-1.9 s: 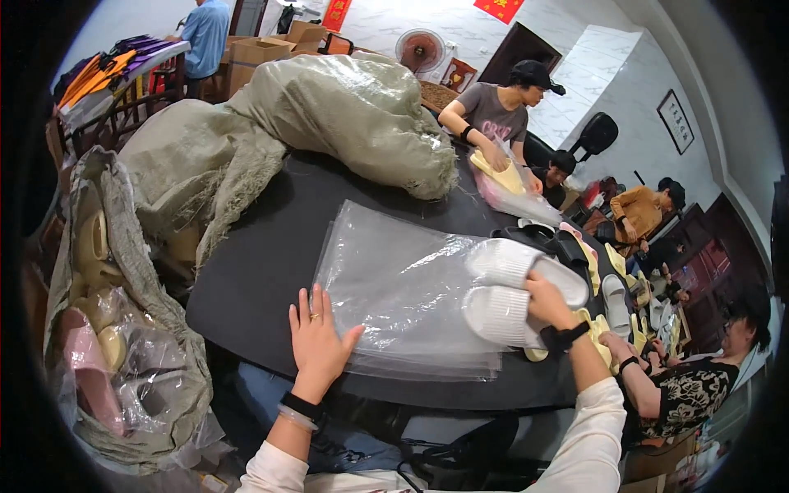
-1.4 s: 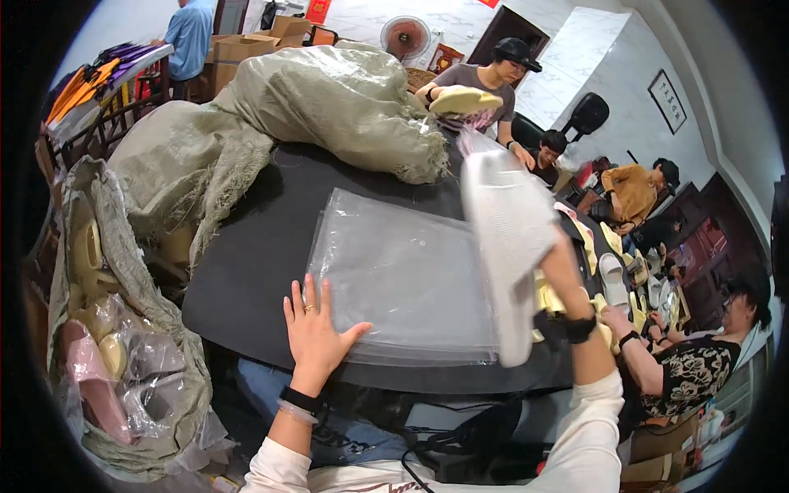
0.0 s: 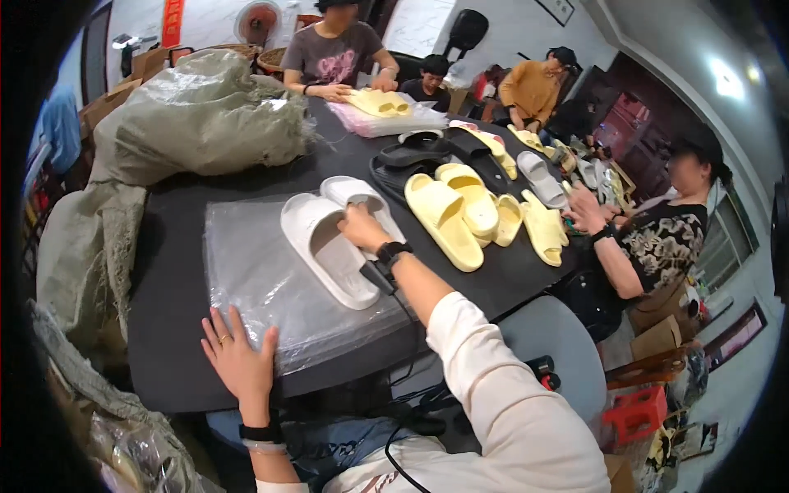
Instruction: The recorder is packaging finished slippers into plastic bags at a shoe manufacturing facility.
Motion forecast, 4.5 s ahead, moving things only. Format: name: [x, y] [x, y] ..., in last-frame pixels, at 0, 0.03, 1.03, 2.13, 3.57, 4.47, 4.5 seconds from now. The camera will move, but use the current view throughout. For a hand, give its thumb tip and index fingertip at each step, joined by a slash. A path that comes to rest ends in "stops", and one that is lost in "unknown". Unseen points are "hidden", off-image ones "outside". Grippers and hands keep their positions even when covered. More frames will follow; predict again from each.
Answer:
pair of white slippers: [341, 237] [343, 236] [454, 189] stops
pair of yellow slippers: [116, 464] [116, 464] [116, 464] [116, 464] [234, 344] [258, 276] [258, 276]
clear plastic bag: [121, 450] [121, 450] [121, 450] [121, 450] [267, 333] [283, 275] [282, 275]
left hand: [269, 332]/[228, 312] [271, 330]/[230, 310] [281, 325]/[236, 306] [119, 435]/[122, 430] [340, 374]/[312, 342] [190, 338]/[185, 331] [203, 330]/[192, 323]
right hand: [340, 225]/[348, 213] [342, 224]/[349, 213] [301, 251]/[291, 252] [298, 259]/[287, 262] [308, 246]/[281, 269] [354, 226]/[341, 221] [363, 223]/[350, 220]

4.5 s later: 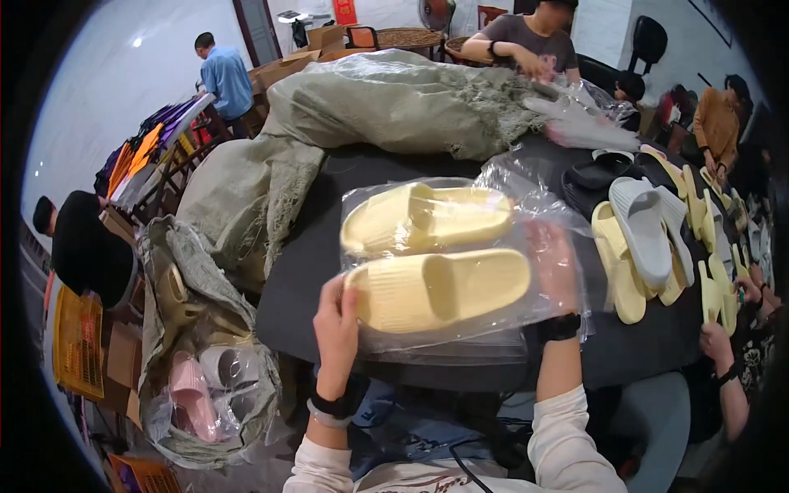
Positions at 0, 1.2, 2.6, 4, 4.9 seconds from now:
pair of yellow slippers: [432, 256] [448, 254] [441, 252] [570, 244] [512, 271]
clear plastic bag: [456, 261] [469, 261] [464, 261] [445, 271] [429, 273]
left hand: [357, 293]/[348, 283] [416, 303]/[387, 275] unknown
right hand: [552, 239]/[540, 231] [553, 225]/[546, 202] [553, 170]/[548, 167] [617, 238]/[615, 231] [537, 274]/[509, 263]

